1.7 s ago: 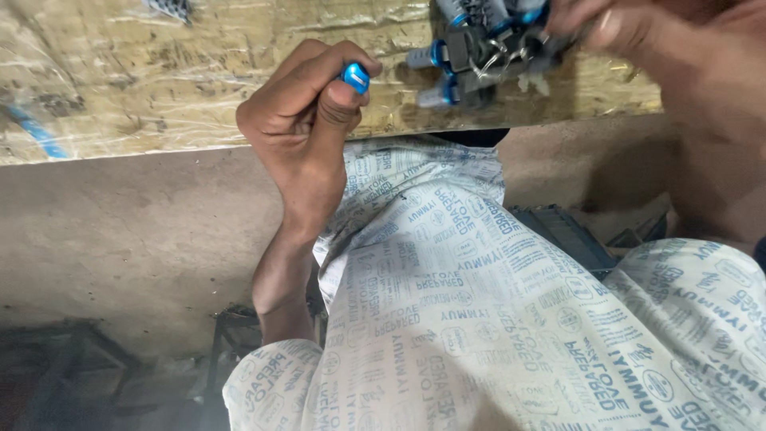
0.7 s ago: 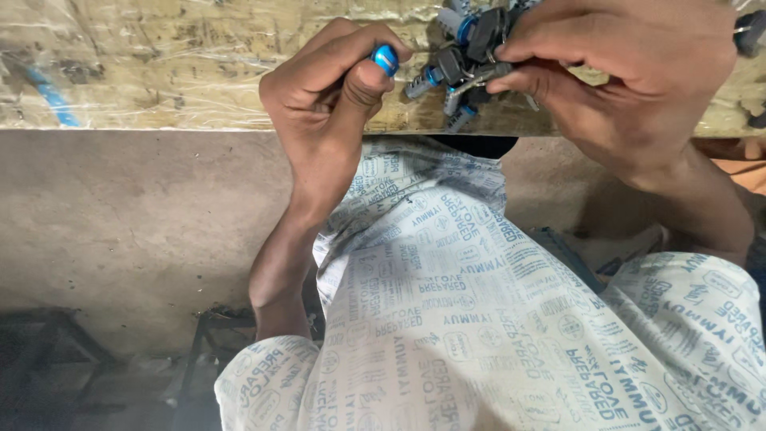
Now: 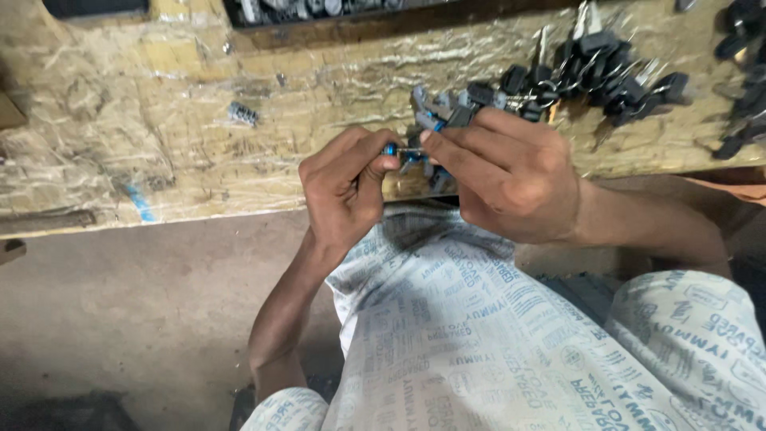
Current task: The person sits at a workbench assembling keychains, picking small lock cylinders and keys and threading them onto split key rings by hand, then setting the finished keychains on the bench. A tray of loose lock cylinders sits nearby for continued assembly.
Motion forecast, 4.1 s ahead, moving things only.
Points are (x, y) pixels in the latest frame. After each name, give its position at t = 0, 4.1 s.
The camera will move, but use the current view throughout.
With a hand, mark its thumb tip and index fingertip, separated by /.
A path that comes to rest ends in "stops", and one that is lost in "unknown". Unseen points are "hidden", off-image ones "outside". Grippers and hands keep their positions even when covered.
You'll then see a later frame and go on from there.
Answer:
grey lock cylinder with blue cap: (389, 150) (402, 119)
left hand: (394, 150)/(393, 135) (375, 129)/(385, 136)

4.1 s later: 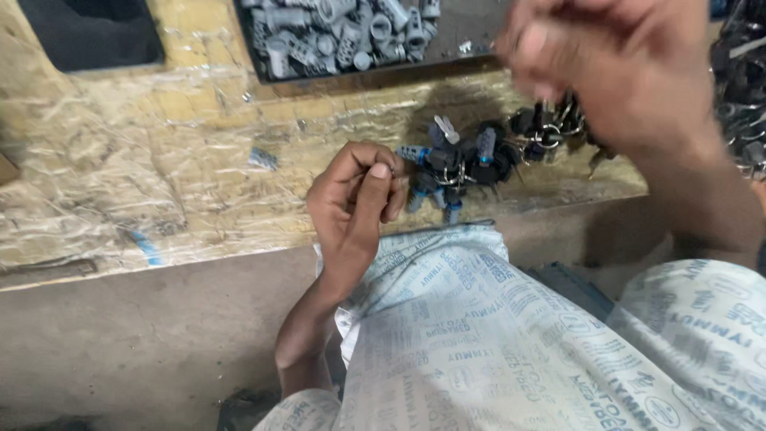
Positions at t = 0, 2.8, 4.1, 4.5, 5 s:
left hand: (389, 165)/(397, 171) (380, 156)/(386, 160) (430, 208)/(445, 207) (424, 190)/(430, 185) (403, 161)/(407, 161)

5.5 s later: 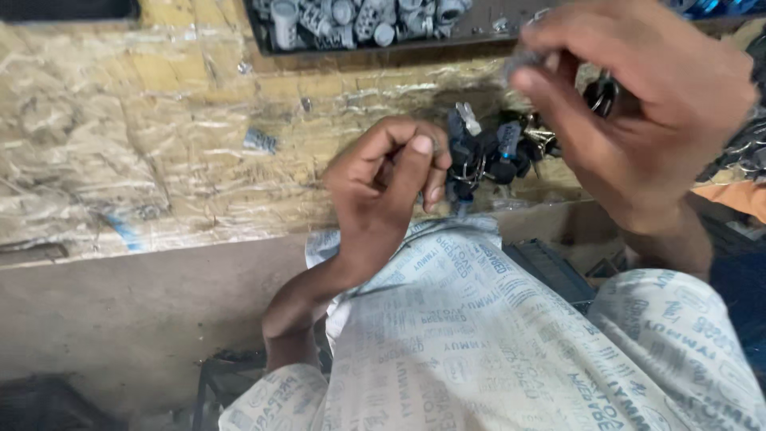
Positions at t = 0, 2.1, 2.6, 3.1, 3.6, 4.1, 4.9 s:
bunch of black keys with lock cylinders: (481, 153) (481, 153) (481, 153) (481, 153) (481, 153) (481, 153) (500, 137)
grey lock cylinder: (522, 62) (385, 148) (397, 160) (414, 171) (463, 265) (471, 256) (446, 169)
blue cylinder cap: hidden hidden hidden hidden (472, 271) (476, 257) (455, 174)
left hand: (426, 143)/(441, 158) (378, 144)/(373, 133) (388, 163)/(380, 149) (416, 170)/(410, 155) (464, 258)/(459, 245) (465, 255)/(479, 239) (443, 177)/(442, 141)

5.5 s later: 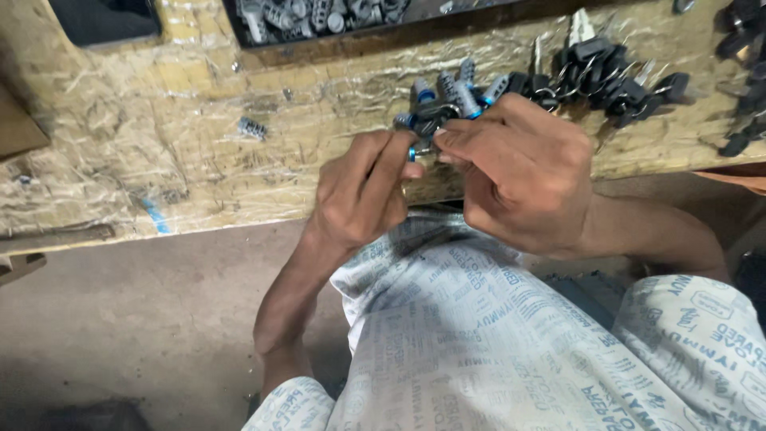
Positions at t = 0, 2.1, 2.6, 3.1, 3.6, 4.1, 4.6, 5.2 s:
grey lock cylinder: (409, 153) (401, 129) stops
blue cylinder cap: (413, 153) (411, 130) stops
left hand: (404, 151)/(402, 135) (388, 151)/(392, 137) (374, 154)/(379, 148) (371, 142)/(378, 137) (455, 165)/(458, 164) (456, 163)/(456, 161) (463, 161)/(457, 156) (412, 150)/(413, 146)

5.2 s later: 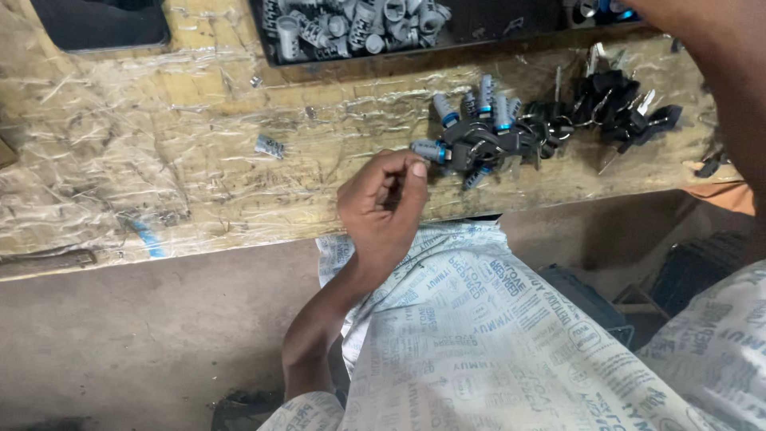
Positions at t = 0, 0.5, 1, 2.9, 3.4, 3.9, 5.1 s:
left hand: (420, 165)/(422, 161) (434, 172)/(431, 170) (413, 157)/(417, 157) (414, 150)/(417, 148) (409, 140)/(414, 143) (399, 155)/(416, 168) (469, 197)/(462, 204)

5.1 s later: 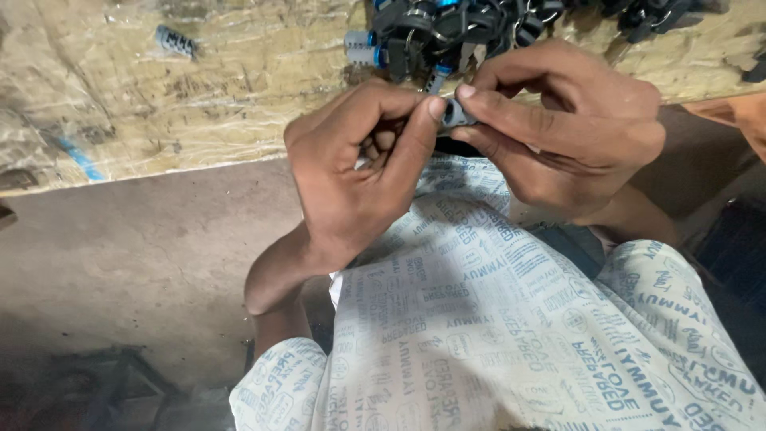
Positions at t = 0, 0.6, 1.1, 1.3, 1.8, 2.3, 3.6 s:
grey lock cylinder: (456, 113) (364, 85) (354, 88) (350, 86) (435, 147) (428, 214) (306, 100)
blue cylinder cap: hidden hidden hidden hidden (450, 139) hidden (307, 101)
left hand: (428, 108)/(421, 117) (357, 80)/(354, 69) (351, 94)/(342, 78) (349, 87)/(337, 71) (436, 151)/(423, 132) (443, 198)/(446, 168) (311, 96)/(321, 94)
right hand: (460, 124)/(468, 92) outside outside outside (456, 135)/(463, 122) (430, 207)/(443, 178) (367, 84)/(393, 63)

